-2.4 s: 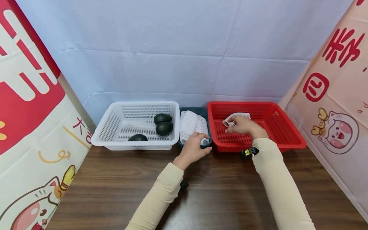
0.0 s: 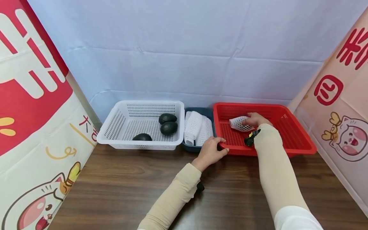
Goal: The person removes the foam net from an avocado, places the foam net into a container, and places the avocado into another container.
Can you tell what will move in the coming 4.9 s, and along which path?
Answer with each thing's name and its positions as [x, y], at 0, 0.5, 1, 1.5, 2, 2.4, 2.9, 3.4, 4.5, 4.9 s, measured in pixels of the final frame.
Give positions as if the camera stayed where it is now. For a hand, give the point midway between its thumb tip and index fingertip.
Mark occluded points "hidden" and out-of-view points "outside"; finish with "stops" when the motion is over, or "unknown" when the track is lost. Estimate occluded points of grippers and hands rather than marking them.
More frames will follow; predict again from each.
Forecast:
dark green avocado: [242, 124] [243, 126] [243, 126] [244, 127] [244, 127] [244, 127] [247, 126] [247, 125] [248, 129] [250, 134]
white foam net sleeve: [241, 124] [242, 125] [243, 126] [243, 126] [244, 127] [244, 127] [248, 126] [248, 125] [249, 129] [250, 134]
right hand: [248, 119] [252, 126] [250, 126] [249, 127] [249, 124] [249, 127] [251, 125] [250, 121] [252, 125] [254, 131]

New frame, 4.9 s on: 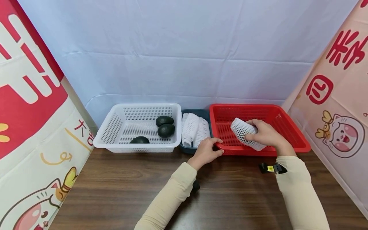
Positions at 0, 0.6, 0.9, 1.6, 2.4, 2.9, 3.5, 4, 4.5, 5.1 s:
dark green avocado: [246, 134] [246, 138] [244, 141] [234, 147] [218, 156] [210, 160] [203, 163] [201, 166] stops
white foam net sleeve: [246, 134] [247, 138] [244, 141] [233, 146] [217, 155] [209, 159] [201, 163] [199, 165] stops
left hand: [227, 146] [221, 145] [217, 146] [206, 150] [198, 149] [198, 151] [200, 157] [197, 160] [196, 160] [193, 159]
right hand: [249, 130] [250, 135] [249, 139] [238, 145] [222, 154] [215, 158] [207, 161] [205, 163] [213, 160] [221, 165]

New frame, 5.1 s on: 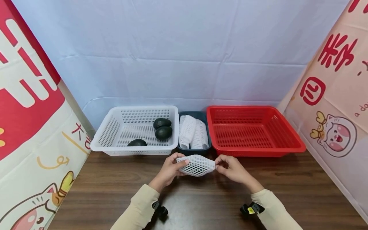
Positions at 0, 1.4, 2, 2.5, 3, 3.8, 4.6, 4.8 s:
left hand: [191, 160] [191, 162] [188, 164] [187, 165] [185, 165] [193, 168] stops
right hand: [219, 166] [213, 169] [212, 168] [214, 167] [213, 169] [207, 167] stops

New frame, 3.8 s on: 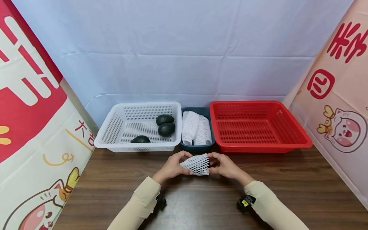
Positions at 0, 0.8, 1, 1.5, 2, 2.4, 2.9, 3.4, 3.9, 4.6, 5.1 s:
dark green avocado: [201, 165] [203, 165] [204, 166] [205, 167] [206, 168] [206, 166] [207, 166] [207, 166] [209, 166] [215, 164] [218, 164]
white foam net sleeve: [196, 165] [197, 166] [196, 167] [193, 169] [192, 169] [193, 169] [197, 168] [197, 168] [196, 168] [188, 170] [185, 171]
left hand: [196, 165] [197, 166] [196, 167] [192, 167] [190, 167] [192, 168] [202, 168] [203, 168] [202, 168] [197, 167] [194, 167]
right hand: [211, 164] [211, 165] [211, 166] [213, 168] [214, 168] [212, 167] [209, 167] [209, 167] [211, 167] [219, 164] [221, 164]

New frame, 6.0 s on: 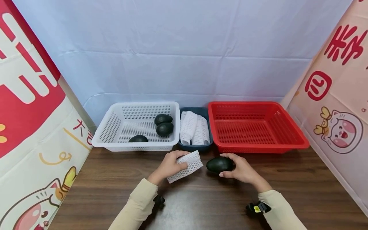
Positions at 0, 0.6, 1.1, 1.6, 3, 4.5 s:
dark green avocado: [221, 165] [230, 163] [239, 162] [243, 162] [251, 163] [248, 165]
white foam net sleeve: [186, 166] [195, 154] [195, 140] [196, 133] [199, 130] [204, 130]
left hand: [193, 158] [197, 148] [197, 138] [196, 132] [206, 122] [211, 140]
right hand: [224, 165] [234, 163] [243, 161] [248, 160] [255, 162] [251, 164]

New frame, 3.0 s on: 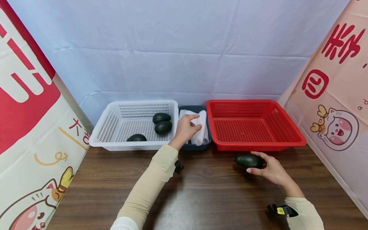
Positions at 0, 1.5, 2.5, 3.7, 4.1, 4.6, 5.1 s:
dark green avocado: [250, 162] [247, 163] [227, 160] [204, 162] [203, 164] [201, 164] [190, 155]
left hand: [205, 120] [210, 138] [200, 153] [203, 158] [202, 160] [201, 160] [191, 153]
right hand: [253, 160] [250, 162] [233, 161] [210, 161] [209, 162] [209, 161] [205, 155]

